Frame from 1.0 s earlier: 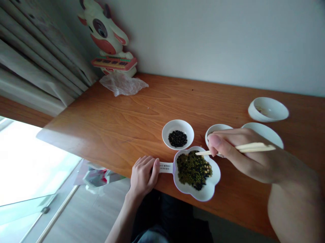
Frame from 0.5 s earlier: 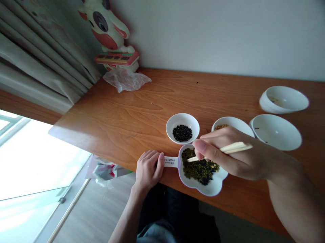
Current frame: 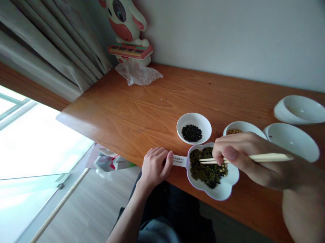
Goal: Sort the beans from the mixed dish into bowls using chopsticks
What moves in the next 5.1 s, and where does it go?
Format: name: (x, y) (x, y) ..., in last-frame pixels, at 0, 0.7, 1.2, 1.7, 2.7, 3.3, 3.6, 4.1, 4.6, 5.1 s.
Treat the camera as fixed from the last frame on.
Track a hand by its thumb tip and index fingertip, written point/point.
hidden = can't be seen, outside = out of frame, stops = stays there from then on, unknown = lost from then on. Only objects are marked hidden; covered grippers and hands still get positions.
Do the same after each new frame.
pair of wooden chopsticks: (246, 159) (244, 159) (244, 161) (252, 160) (243, 154) (241, 153) (240, 153) (239, 158) (246, 157) (247, 159)
right hand: (218, 154)/(227, 170) (215, 159)/(225, 170) (216, 155)/(221, 171) (223, 148)/(225, 169) (220, 143)/(224, 163) (217, 144)/(220, 163) (216, 143)/(218, 163) (211, 154)/(224, 166) (208, 150)/(218, 165) (207, 152)/(220, 165)

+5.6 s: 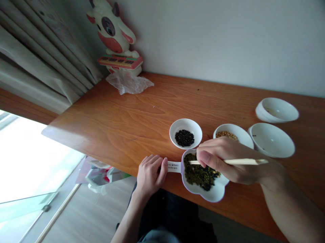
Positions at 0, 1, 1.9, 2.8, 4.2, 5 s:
pair of wooden chopsticks: (229, 162) (223, 161) (221, 160) (224, 159) (267, 146) (288, 167)
right hand: (198, 158)/(214, 169) (197, 159)/(210, 168) (194, 157)/(209, 166) (197, 157)/(212, 167) (273, 137)/(229, 153) outside/(259, 174)

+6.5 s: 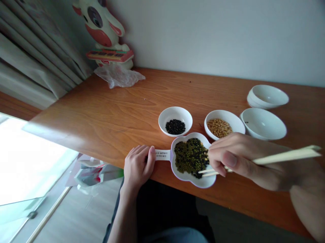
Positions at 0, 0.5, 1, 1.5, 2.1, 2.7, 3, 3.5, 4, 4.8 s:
pair of wooden chopsticks: (259, 161) (247, 167) (247, 164) (253, 159) (250, 168) (271, 194) (284, 222) outside outside outside
left hand: (154, 149)/(149, 162) (154, 150)/(149, 163) (154, 150)/(149, 163) (154, 150)/(149, 163) (154, 151)/(149, 162) (164, 164)/(166, 152) (162, 162)/(166, 153) (160, 160)/(161, 152) stops
right hand: (225, 161)/(229, 179) (218, 165)/(223, 180) (218, 160)/(224, 179) (224, 154)/(227, 176) (206, 167)/(228, 177) (253, 178)/(247, 185) (286, 205)/(261, 209) (266, 233)/(240, 223) (257, 225)/(228, 215) (244, 209)/(219, 202)

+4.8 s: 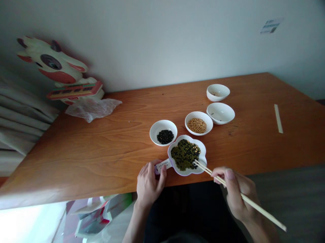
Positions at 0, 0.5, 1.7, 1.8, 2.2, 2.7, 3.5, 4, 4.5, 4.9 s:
pair of wooden chopsticks: (240, 195) (247, 200) (233, 171) (222, 165) (219, 166) (226, 179) (242, 192) (250, 188) (249, 195) (233, 180)
right hand: (225, 173)/(212, 177) (234, 177)/(217, 183) (208, 158)/(218, 172) (200, 157)/(214, 169) (203, 154)/(212, 167) (212, 165)/(212, 178) (237, 179)/(225, 187) (246, 173)/(227, 184) (247, 181)/(227, 183) (247, 172)/(231, 179)

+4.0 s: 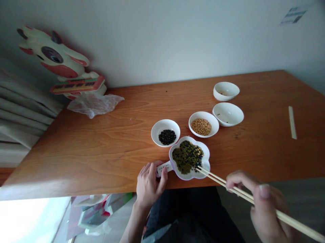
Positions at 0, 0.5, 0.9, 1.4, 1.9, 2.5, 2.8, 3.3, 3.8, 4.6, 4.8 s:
pair of wooden chopsticks: (261, 204) (257, 210) (238, 189) (240, 153) (235, 153) (231, 177) (238, 169) (234, 172) (229, 170) (224, 166) (224, 166)
right hand: (257, 186)/(232, 194) (255, 194)/(232, 192) (255, 181)/(237, 188) (249, 151)/(252, 161) (248, 151)/(248, 162) (241, 174)/(219, 171) (233, 159)/(217, 164) (252, 165)/(219, 167) (246, 164)/(216, 167) (244, 160)/(213, 163) (237, 161)/(215, 162)

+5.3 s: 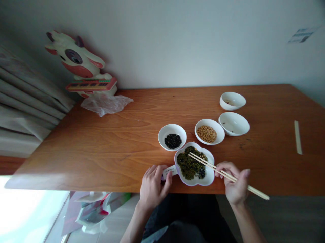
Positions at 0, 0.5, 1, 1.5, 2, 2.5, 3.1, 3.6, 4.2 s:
pair of wooden chopsticks: (229, 176) (225, 175) (224, 174) (225, 175) (227, 178) (226, 177) (225, 178) (223, 177) (222, 177)
right hand: (251, 173)/(218, 172) (244, 172)/(215, 171) (224, 170)/(216, 168) (224, 169)/(216, 167) (245, 175)/(217, 174) (221, 173)/(215, 168) (221, 172)/(215, 168) (220, 175)/(213, 169) (218, 175)/(213, 167)

